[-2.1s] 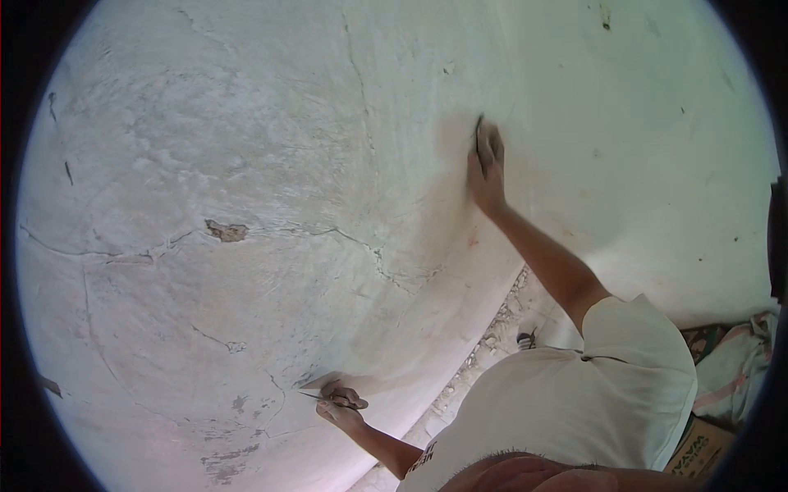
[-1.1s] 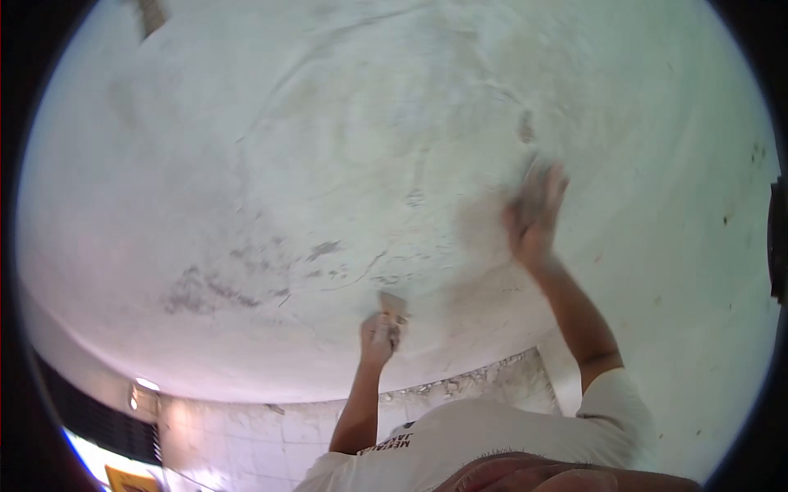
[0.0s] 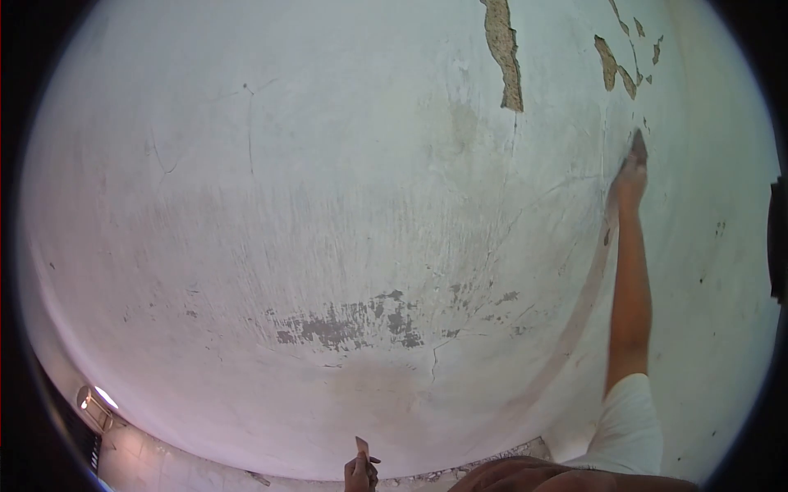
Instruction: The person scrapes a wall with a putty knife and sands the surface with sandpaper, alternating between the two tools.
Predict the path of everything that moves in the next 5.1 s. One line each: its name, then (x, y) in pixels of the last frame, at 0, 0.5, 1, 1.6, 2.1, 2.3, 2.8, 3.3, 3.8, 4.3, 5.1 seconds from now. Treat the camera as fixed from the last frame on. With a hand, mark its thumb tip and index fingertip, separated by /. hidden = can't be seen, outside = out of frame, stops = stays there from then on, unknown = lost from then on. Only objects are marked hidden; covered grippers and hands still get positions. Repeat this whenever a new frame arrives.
metal putty knife: (364, 460) (372, 454) (458, 438) (508, 435) (501, 440) (495, 442) (494, 429) (442, 444) (384, 472) (373, 477) (393, 448)
brown sandpaper piece: (638, 148) (608, 232) (589, 307) (597, 308) (586, 317) (638, 266) (639, 275) (566, 284) (418, 391) (376, 452) (367, 438)
left hand: (363, 453)/(380, 465) (372, 445)/(388, 457) (458, 428)/(466, 435) (499, 422)/(512, 427) (489, 430)/(503, 431) (482, 432)/(496, 434) (487, 419)/(498, 425) (436, 433)/(449, 441) (375, 456)/(392, 475) (367, 455)/(373, 454) (373, 437)/(373, 432)
right hand: (619, 162)/(624, 143) (592, 248)/(602, 231) (582, 311)/(588, 293) (591, 312)/(595, 298) (584, 319)/(587, 307) (625, 278)/(630, 266) (627, 282)/(633, 270) (556, 293)/(562, 272) (435, 401)/(421, 389) (385, 450)/(384, 462) (406, 464)/(402, 454)

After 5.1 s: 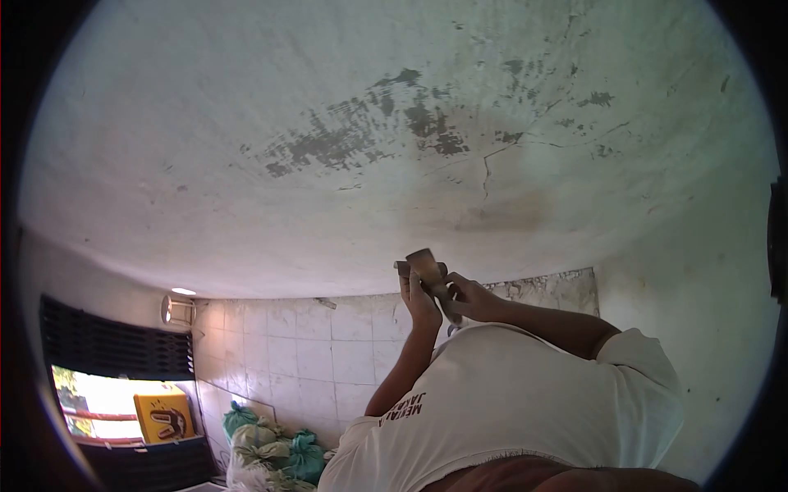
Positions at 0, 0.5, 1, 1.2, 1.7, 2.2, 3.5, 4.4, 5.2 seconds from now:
metal putty knife: (435, 284) (517, 264) (541, 239) (531, 268) (539, 244) (536, 253) (617, 247) (570, 248) (542, 257)
brown sandpaper piece: (405, 272) (401, 290) (413, 288) (411, 289) (408, 301) (413, 298) (507, 263) (421, 359) (412, 323)
left hand: (412, 270)/(413, 263) (390, 283)/(390, 276) (416, 283)/(408, 276) (413, 287)/(404, 278) (408, 299)/(399, 288) (415, 297)/(407, 286) (524, 259)/(508, 250) (428, 356)/(421, 354) (406, 312)/(408, 312)
right hand: (448, 305)/(445, 290) (514, 259)/(512, 255) (541, 226)/(538, 233) (532, 248)/(530, 255) (534, 235)/(532, 246) (534, 242)/(532, 251) (612, 246)/(613, 251) (563, 238)/(564, 243) (540, 236)/(539, 246)

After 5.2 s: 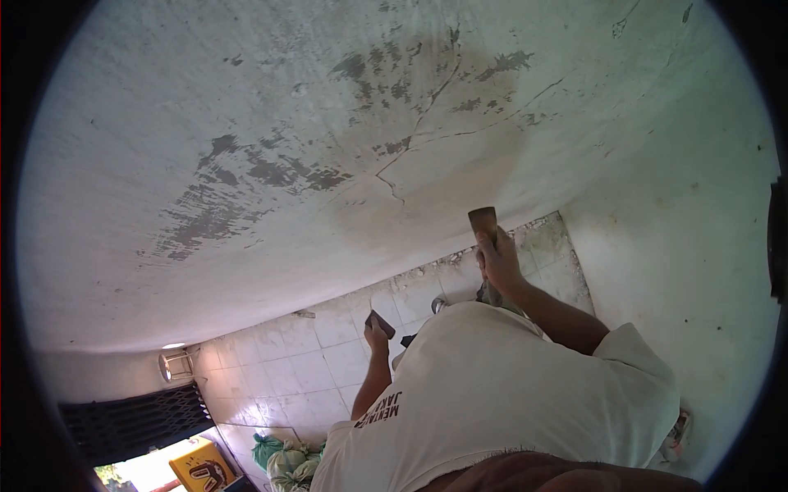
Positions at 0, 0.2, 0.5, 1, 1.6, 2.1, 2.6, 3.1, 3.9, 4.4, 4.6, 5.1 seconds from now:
metal putty knife: (488, 246) (494, 225) (489, 229) (492, 248) (492, 229) (495, 252) (495, 228) (498, 245) (580, 207) (574, 205) (564, 205) (524, 229)
brown sandpaper piece: (382, 325) (385, 334) (380, 333) (381, 334) (383, 335) (384, 333) (390, 337) (384, 330) (490, 181) (467, 187) (438, 221) (386, 285)
right hand: (480, 224)/(482, 234) (488, 208)/(488, 218) (484, 214)/(485, 225) (483, 229)/(484, 239) (486, 208)/(486, 220) (487, 231)/(487, 242) (488, 210)/(489, 224) (489, 230)/(493, 240) (571, 205)/(570, 209) (567, 202)/(566, 208) (555, 199)/(554, 205) (524, 234)/(518, 244)

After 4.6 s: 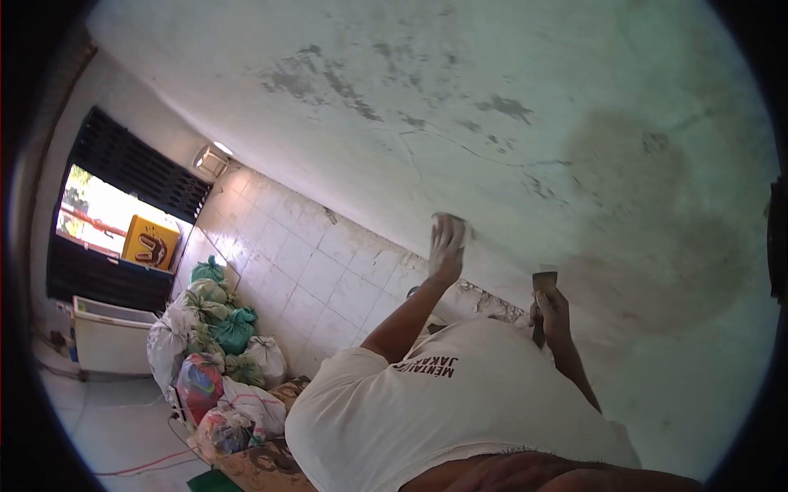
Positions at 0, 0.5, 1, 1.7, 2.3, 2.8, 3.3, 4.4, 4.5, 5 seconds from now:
metal putty knife: (542, 304) (495, 287) (445, 272) (454, 252) (456, 260) (459, 255) (452, 268) (425, 276) (432, 286) (474, 385)
brown sandpaper piece: (449, 224) (381, 234) (353, 224) (341, 256) (344, 275) (343, 266) (321, 197) (335, 186) (349, 196) (487, 286)
left hand: (459, 244)/(455, 220) (382, 239)/(383, 229) (353, 227)/(359, 226) (339, 256)/(347, 256) (343, 275)/(350, 273) (339, 265)/(347, 265) (314, 189)/(322, 191) (325, 175)/(332, 178) (342, 184)/(349, 188) (483, 279)/(487, 286)
right hand: (539, 292)/(535, 297) (491, 290)/(482, 294) (441, 273)/(433, 286) (447, 255)/(437, 269) (446, 256)/(440, 268) (448, 255)/(439, 268) (453, 261)/(441, 273) (416, 275)/(414, 275) (422, 285)/(421, 285) (486, 380)/(480, 376)

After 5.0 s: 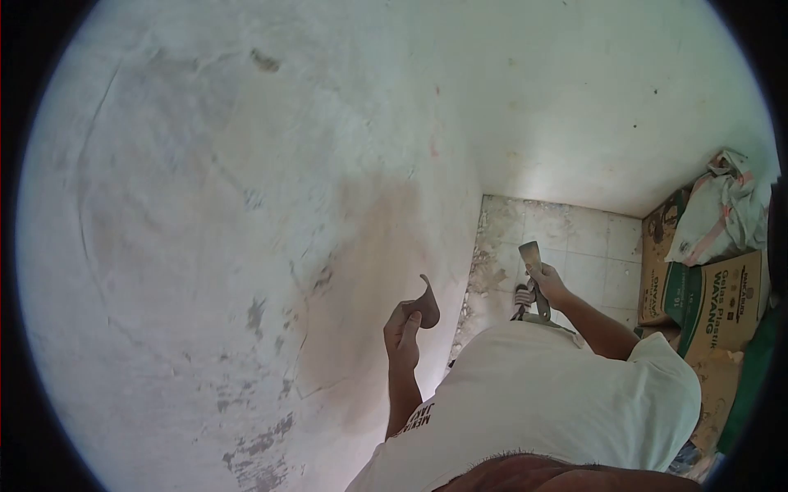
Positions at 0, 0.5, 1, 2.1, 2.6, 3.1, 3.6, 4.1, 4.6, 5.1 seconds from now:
metal putty knife: (537, 277) (581, 217) (530, 141) (435, 6) (467, 54) (489, 66) (470, 9) outside outside outside
brown sandpaper piece: (424, 306) (493, 193) (453, 124) (449, 94) (452, 98) (475, 98) (477, 81) (421, 99) stops
left hand: (417, 312)/(424, 306) (485, 193)/(490, 192) (445, 123)/(451, 124) (445, 97)/(448, 98) (444, 81)/(447, 96) (457, 83)/(463, 91) (449, 70)/(457, 75) (388, 88)/(406, 97) stops
right hand: (528, 268)/(528, 274) (574, 206)/(572, 210) (519, 130)/(522, 141) (425, 1)/(436, 13) (454, 52)/(465, 63) (480, 54)/(472, 74) (467, 9)/(466, 14) outside outside outside

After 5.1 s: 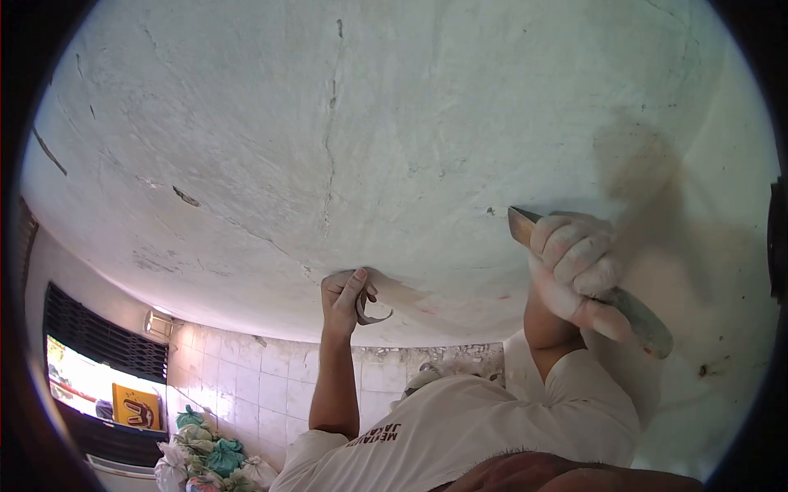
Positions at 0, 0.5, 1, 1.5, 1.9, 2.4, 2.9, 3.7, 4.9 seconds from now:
metal putty knife: (579, 271) (597, 289) (607, 286) (587, 280) (589, 304) (591, 286) (559, 283) (586, 338) (412, 338)
right hand: (630, 357)/(593, 299) (646, 347)/(600, 307) (649, 339)/(599, 311) (643, 348)/(594, 298) (639, 364)/(586, 315) (617, 356)/(578, 306) (588, 328)/(549, 300) (599, 352)/(577, 323) (425, 363)/(404, 347)

